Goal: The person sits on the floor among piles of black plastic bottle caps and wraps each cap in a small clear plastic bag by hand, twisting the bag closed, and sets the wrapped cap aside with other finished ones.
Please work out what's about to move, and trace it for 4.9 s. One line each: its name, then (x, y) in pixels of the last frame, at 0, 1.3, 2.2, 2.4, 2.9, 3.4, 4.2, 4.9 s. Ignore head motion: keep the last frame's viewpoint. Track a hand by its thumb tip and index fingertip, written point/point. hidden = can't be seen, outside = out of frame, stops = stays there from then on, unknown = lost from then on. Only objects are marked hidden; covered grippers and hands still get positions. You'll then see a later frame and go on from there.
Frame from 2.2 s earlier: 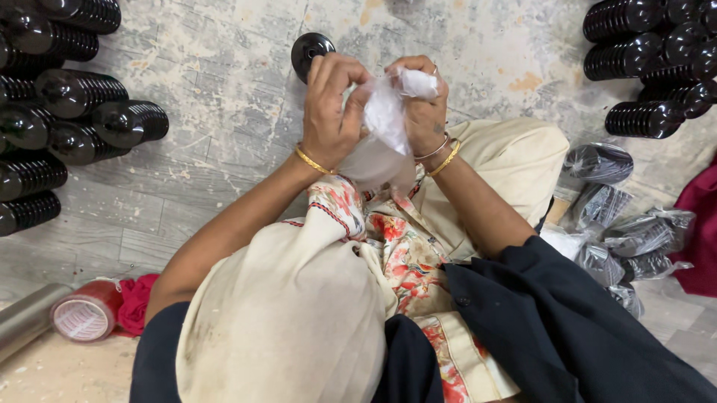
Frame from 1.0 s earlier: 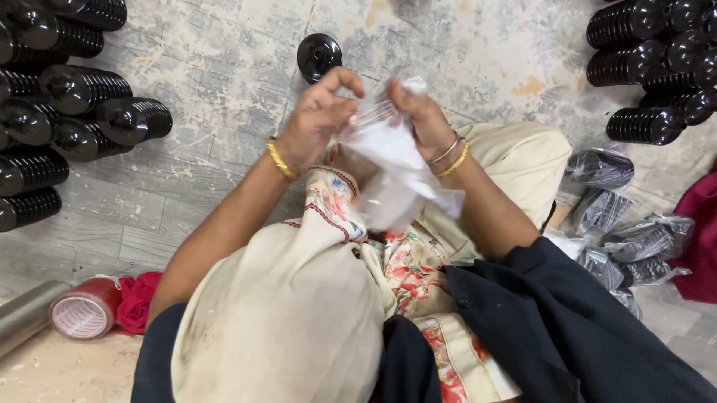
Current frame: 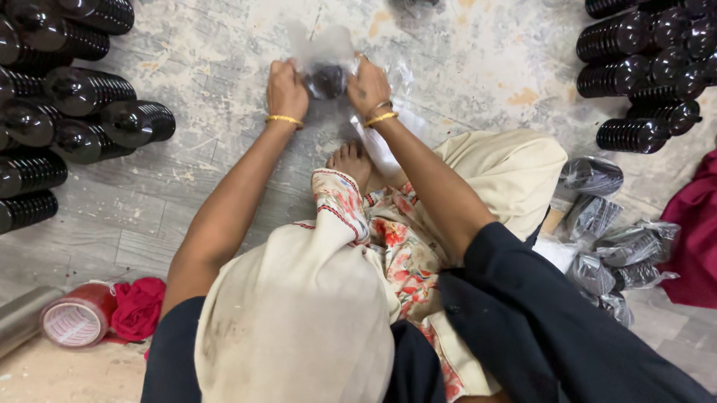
black ribbed plastic bottle: (326, 79) (358, 104) (366, 146) (367, 155) (362, 138) (369, 136) (396, 83) (401, 83)
clear plastic bag: (326, 62) (349, 104) (376, 117) (363, 148) (359, 130) (363, 134) (388, 89) (392, 87)
bunch of whitish plastic bags: (390, 129) (416, 102) (409, 159) (409, 153) (401, 156) (401, 152) (407, 136) (399, 129)
left hand: (297, 67)/(299, 59) (327, 112)/(328, 83) (368, 153)/(376, 148) (358, 130)/(370, 125) (353, 108)/(358, 106) (363, 113)/(367, 109) (368, 115)/(385, 110) (384, 117)/(388, 111)
right hand: (350, 72)/(351, 49) (401, 132)/(387, 118) (386, 105)/(382, 110) (380, 113)/(380, 116) (374, 119)/(377, 117) (379, 118)/(379, 119) (393, 113)/(410, 90) (394, 111)/(400, 91)

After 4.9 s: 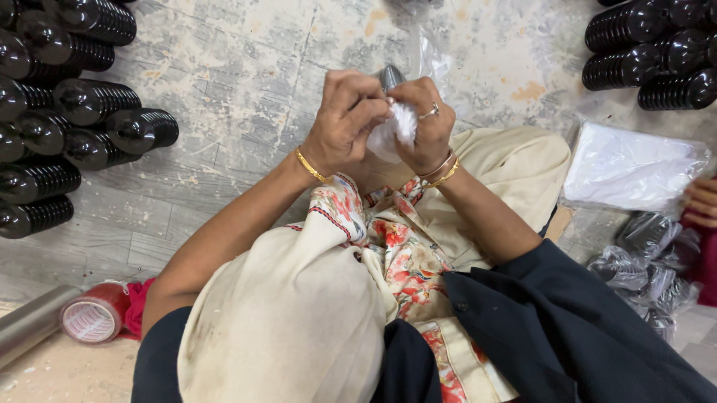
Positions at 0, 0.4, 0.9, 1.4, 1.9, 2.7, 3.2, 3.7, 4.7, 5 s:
black ribbed plastic bottle: (389, 81) (380, 89) (366, 91) (367, 102) (363, 111) (360, 89) (358, 99) (361, 119) (383, 77) (387, 84)
clear plastic bag: (389, 84) (380, 91) (367, 92) (367, 96) (364, 106) (363, 96) (360, 102) (363, 115) (383, 82) (387, 90)
bunch of whitish plastic bags: (398, 127) (394, 127) (393, 141) (409, 127) (399, 137) (406, 122) (391, 147) (396, 140) (406, 133) (405, 140)
left hand: (382, 115)/(384, 109) (373, 118)/(383, 107) (369, 133)/(374, 112) (344, 94)/(344, 89) (356, 118)/(363, 110) (339, 113)/(348, 105) (359, 139)/(366, 133) (360, 107)/(367, 101) (365, 115)/(381, 98) (371, 123)/(382, 111)
right hand: (393, 108)/(397, 88) (389, 107)/(394, 101) (386, 111)/(389, 108) (402, 92)/(404, 64) (373, 106)/(373, 98) (399, 100)/(397, 97) (376, 113)/(376, 106) (374, 111)/(386, 86) (388, 120)/(402, 111) (392, 136)/(401, 123)

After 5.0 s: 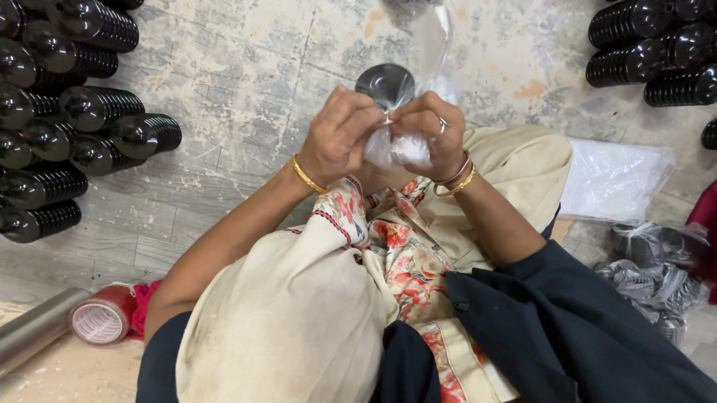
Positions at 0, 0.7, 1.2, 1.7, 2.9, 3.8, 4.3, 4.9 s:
black ribbed plastic bottle: (384, 88) (385, 91) (393, 98) (368, 116) (345, 126) (339, 124) hidden hidden
black ribbed plastic bottle: (146, 134) (146, 134) (146, 134) (146, 134) (146, 134) (146, 134) (146, 134) (131, 145)
clear plastic bag: (384, 94) (385, 93) (393, 102) (376, 112) (346, 119) (341, 119) hidden hidden
bunch of whitish plastic bags: (403, 143) (407, 141) (414, 144) (391, 138) (366, 139) (364, 141) (400, 115) (446, 81)
left hand: (369, 127)/(380, 115) (381, 138)/(389, 127) (389, 138)/(388, 127) (372, 115)/(371, 106) (339, 112)/(344, 102) (327, 102)/(325, 104) (167, 72)/(139, 58) (148, 129)/(129, 128)
right hand: (391, 139)/(398, 127) (386, 117)/(398, 112) (393, 139)/(418, 118) (391, 122)/(391, 111) (357, 112)/(358, 106) (359, 122)/(356, 118) unknown

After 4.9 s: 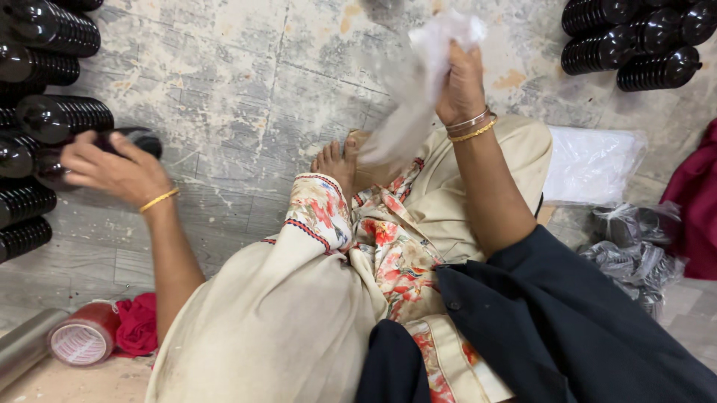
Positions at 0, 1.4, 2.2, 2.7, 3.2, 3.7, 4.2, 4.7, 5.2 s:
black ribbed plastic bottle: (101, 154) (300, 89) (300, 89) (300, 89) (300, 89) (300, 89) (326, 117) (307, 109) (305, 101)
clear plastic bag: hidden (381, 144) (364, 178) (367, 159) (344, 163) (311, 79) (333, 115) (323, 105) (312, 99)
bunch of whitish plastic bags: (426, 73) (399, 89) (366, 129) (369, 142) (386, 136) (400, 105) (389, 102) (397, 58) (408, 66)
left hand: (118, 137)/(97, 136) (361, 130)/(355, 113) (349, 111)/(341, 91) (312, 113)/(320, 113) (288, 131)/(285, 112) (282, 80)/(281, 76) (298, 91)/(297, 87) (309, 118)/(306, 98) (303, 112)/(289, 84)
right hand: (441, 40)/(442, 21) (389, 66)/(389, 59) (370, 67)/(364, 81) (365, 93)/(359, 99) (363, 125)/(378, 114) (343, 91)/(336, 70) (329, 86)/(328, 83) (363, 104)/(349, 92) (364, 95)/(337, 80)

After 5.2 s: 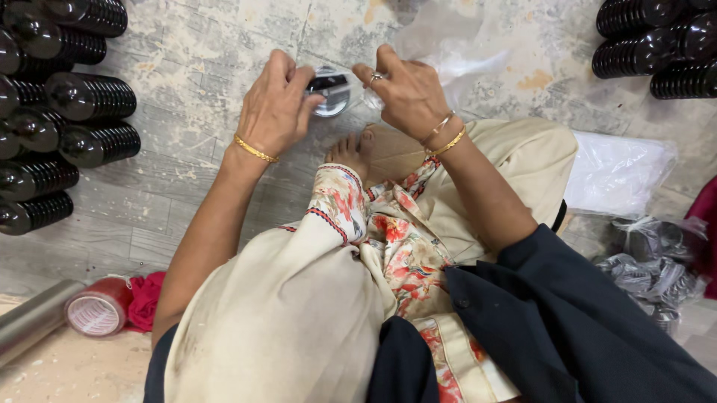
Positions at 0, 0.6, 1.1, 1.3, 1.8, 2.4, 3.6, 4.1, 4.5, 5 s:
black ribbed plastic bottle: (329, 92) (336, 76) (339, 131) (328, 96) (341, 99) (346, 123) (343, 102) (345, 104) (344, 100) (351, 93)
clear plastic bag: (332, 90) (339, 76) (343, 124) (339, 95) (348, 99) (351, 121) (346, 101) (349, 106) (347, 103) (353, 96)
bunch of whitish plastic bags: (431, 62) (418, 123) (382, 135) (373, 140) (384, 130) (390, 128) (382, 131) (392, 132) stops
left hand: (322, 102)/(310, 74) (340, 132)/(348, 120) (336, 103)/(341, 93) (328, 95)/(335, 85) (337, 108)/(346, 96) (337, 106)/(347, 92) (338, 104)/(343, 92) (333, 112)/(343, 95) (336, 114)/(344, 99) (350, 114)/(354, 99)
right hand: (385, 88)/(358, 72) (391, 63)/(386, 69) (353, 101)/(355, 107) (352, 104)/(351, 108) (353, 115)/(360, 100) (359, 105)/(359, 80) (355, 106)/(369, 70) (365, 106)/(361, 83) (365, 103)/(355, 96) (362, 105)/(368, 98)

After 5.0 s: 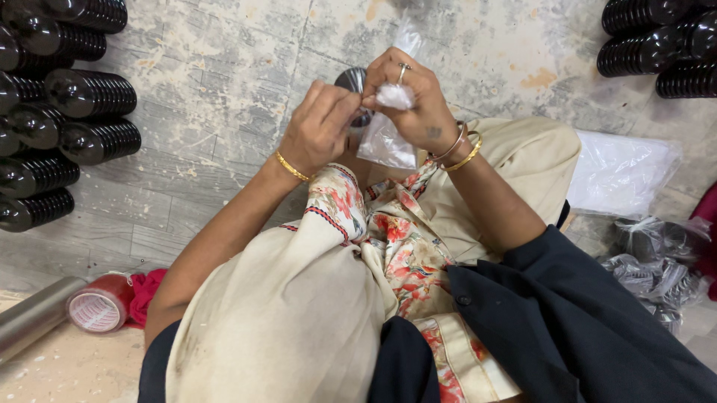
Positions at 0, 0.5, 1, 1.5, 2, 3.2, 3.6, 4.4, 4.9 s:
black ribbed plastic bottle: (355, 93) (342, 96) (349, 94) (348, 103) (351, 77) (350, 118) (353, 128) (355, 76) (348, 101)
clear plastic bag: (355, 94) (346, 97) (350, 96) (350, 104) (354, 81) (350, 116) (353, 126) (355, 78) (350, 99)
bunch of whitish plastic bags: (391, 130) (388, 130) (388, 132) (399, 137) (394, 98) (374, 129) (391, 125) (378, 121) (383, 125)
left hand: (352, 112)/(357, 96) (345, 111)/(346, 99) (347, 115)/(354, 96) (349, 113)/(352, 101) (327, 104)/(339, 84) (346, 98)/(350, 88) (341, 104)/(357, 94) (352, 106)/(354, 91) (346, 119)/(351, 103)
right hand: (365, 103)/(370, 95) (369, 91)/(374, 91) (374, 102)/(371, 96) (368, 107)/(365, 95) (400, 76)/(395, 66) (361, 95)/(364, 94) (366, 103)/(374, 67) (370, 93)/(373, 73) (364, 109)/(359, 96)

